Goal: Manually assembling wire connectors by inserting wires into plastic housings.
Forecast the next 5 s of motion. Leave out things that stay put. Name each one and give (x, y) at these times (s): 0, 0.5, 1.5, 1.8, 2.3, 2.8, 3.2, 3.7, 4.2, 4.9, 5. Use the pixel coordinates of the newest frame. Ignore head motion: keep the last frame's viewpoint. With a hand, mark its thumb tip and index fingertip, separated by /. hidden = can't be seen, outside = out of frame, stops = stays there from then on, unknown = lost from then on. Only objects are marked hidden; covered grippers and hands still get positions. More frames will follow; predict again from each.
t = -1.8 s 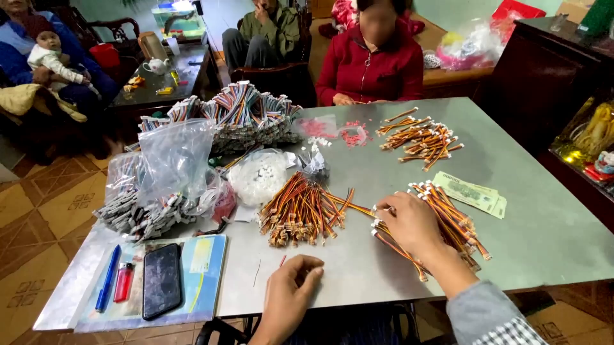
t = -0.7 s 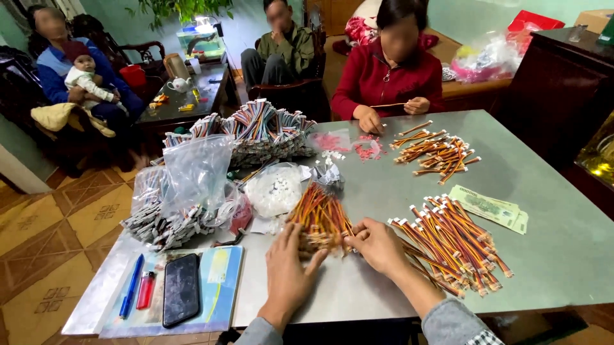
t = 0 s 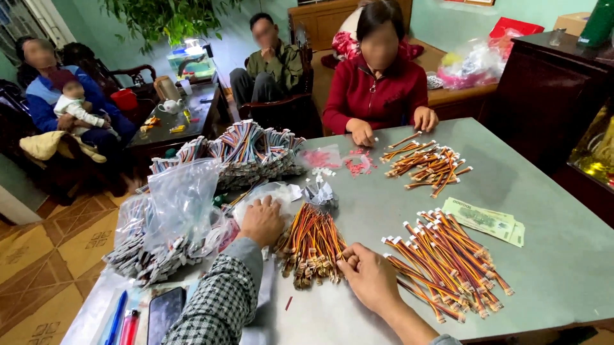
short orange and red cable: hidden hidden (338, 263) (338, 264) (366, 243) (364, 275) (364, 290) (357, 311) outside outside outside
left hand: (291, 215)/(279, 202) (274, 210)/(276, 214) (279, 271)/(275, 274) (275, 273)/(276, 276) (287, 282)/(285, 270) (357, 329)/(343, 323) (344, 332)/(351, 333) outside outside outside (330, 340)/outside
right hand: (341, 263)/(343, 262) (342, 263)/(345, 264) (342, 258)/(340, 254) (341, 269)/(347, 272) (355, 274)/(362, 276) (348, 306)/(357, 315) (342, 326)/(344, 326) (346, 333)/(354, 341) (347, 336)/(355, 344) outside outside

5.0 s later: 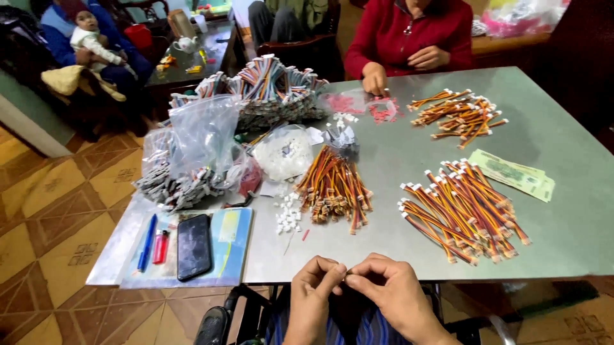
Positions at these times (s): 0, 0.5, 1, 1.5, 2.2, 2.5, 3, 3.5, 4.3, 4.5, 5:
short orange and red cable: (348, 275) (374, 269) (359, 263) (362, 270) (363, 272) (362, 271) (362, 266) stops
white connector housing: hidden hidden (320, 250) (347, 260) (351, 266) (353, 267) (350, 263) (350, 261) (354, 262) stops
left hand: (344, 265)/(339, 279) (281, 232)/(270, 231) (319, 252)/(319, 246) (344, 255)/(349, 254) (349, 265)/(354, 260) (351, 266)/(356, 261) (348, 262)/(352, 261) (347, 261)/(353, 259) (350, 256)/(353, 264) (354, 256)/(356, 265) (350, 254)/(352, 270)
right hand: (348, 279)/(350, 286) (362, 261)/(365, 270) (360, 262)/(363, 271) (359, 268)/(359, 275) (365, 270)/(365, 279) (367, 271)/(367, 281) (359, 265)/(358, 271) (357, 267)/(361, 276) stops

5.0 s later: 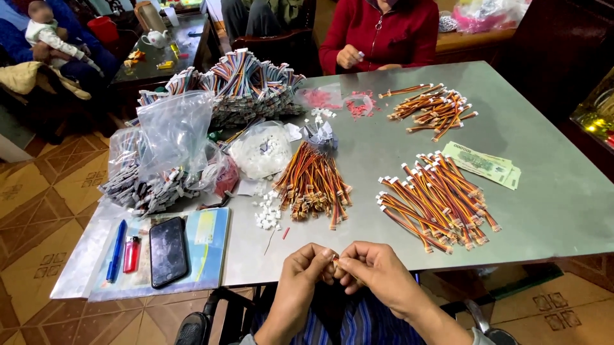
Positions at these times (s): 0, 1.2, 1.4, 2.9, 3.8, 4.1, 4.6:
short orange and red cable: (340, 261) (357, 278) (355, 276) (336, 258) (374, 228) (375, 228) (362, 236)
white connector housing: (336, 256) (331, 258) (330, 255) (333, 255) (365, 217) (365, 217) (350, 227)
left hand: (330, 249)/(333, 264) (328, 249)/(331, 265) (326, 249)/(329, 262) (328, 247)/(331, 260) (344, 223)/(331, 223) (324, 220)/(324, 224) (333, 231)/(340, 230)
right hand: (336, 262)/(339, 271) (335, 260)/(335, 271) (335, 261)/(336, 270) (333, 262)/(338, 271) (376, 234)/(375, 243) (376, 235)/(376, 245) (362, 243)/(363, 252)

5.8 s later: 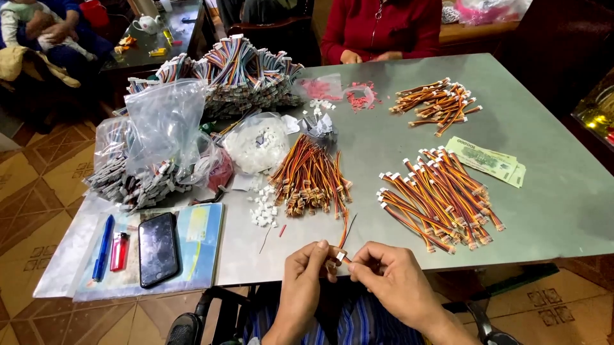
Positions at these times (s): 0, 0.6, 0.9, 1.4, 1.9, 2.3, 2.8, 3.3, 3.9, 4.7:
short orange and red cable: (350, 263) (347, 264) (346, 264) (344, 262) (388, 201) hidden hidden hidden hidden hidden
short orange and red cable: (344, 233) (346, 234) (344, 235) (344, 233) (335, 239) (342, 237) (347, 249) (349, 279) (344, 309) (336, 263)
white connector housing: (341, 256) (341, 257) (340, 257) (338, 254) (381, 198) hidden hidden hidden hidden hidden
left hand: (327, 240)/(344, 258) (337, 247)/(339, 265) (336, 246)/(339, 264) (334, 243)/(339, 258) (332, 268)/(329, 264) (338, 264)/(316, 258) (340, 292)/(324, 273) (335, 296)/(330, 285) (338, 267)/(335, 273) (329, 259)/(322, 260)
right hand: (351, 265)/(354, 277) (347, 265)/(350, 277) (346, 264)/(349, 276) (342, 265)/(346, 278) (384, 204)/(387, 211) (332, 263)/(335, 270) (341, 256)/(342, 260) (345, 254)/(349, 260) (335, 278)/(345, 288) (333, 264)/(336, 271)

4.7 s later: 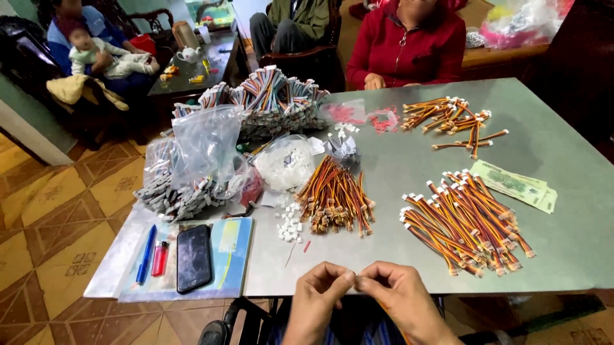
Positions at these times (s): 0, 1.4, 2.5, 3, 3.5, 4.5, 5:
white connector housing: hidden (349, 269) (359, 278) (354, 276) (349, 270) (356, 275) (353, 273)
left hand: (351, 274)/(345, 275) (344, 259)/(353, 267) (355, 267)/(356, 283) (344, 266)/(350, 275) (346, 260)/(352, 273) (352, 267)/(357, 276) (349, 265)/(352, 277)
right hand: (356, 280)/(358, 287) (362, 278)/(361, 284) (369, 282)/(371, 292) (362, 281)/(368, 293) (361, 278)/(360, 286) (366, 281)/(372, 293) (362, 277)/(362, 286)

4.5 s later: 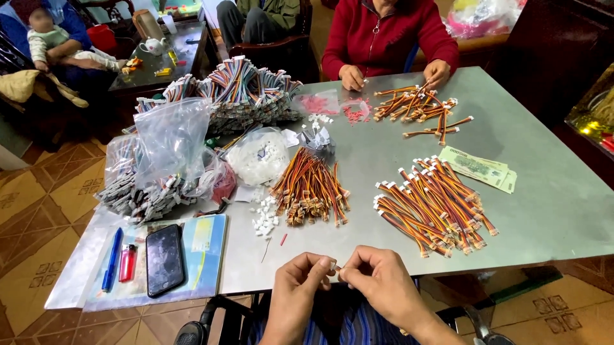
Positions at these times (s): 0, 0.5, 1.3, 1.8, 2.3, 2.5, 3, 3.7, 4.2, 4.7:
right hand: (343, 271)/(349, 282) (339, 267)/(339, 276) stops

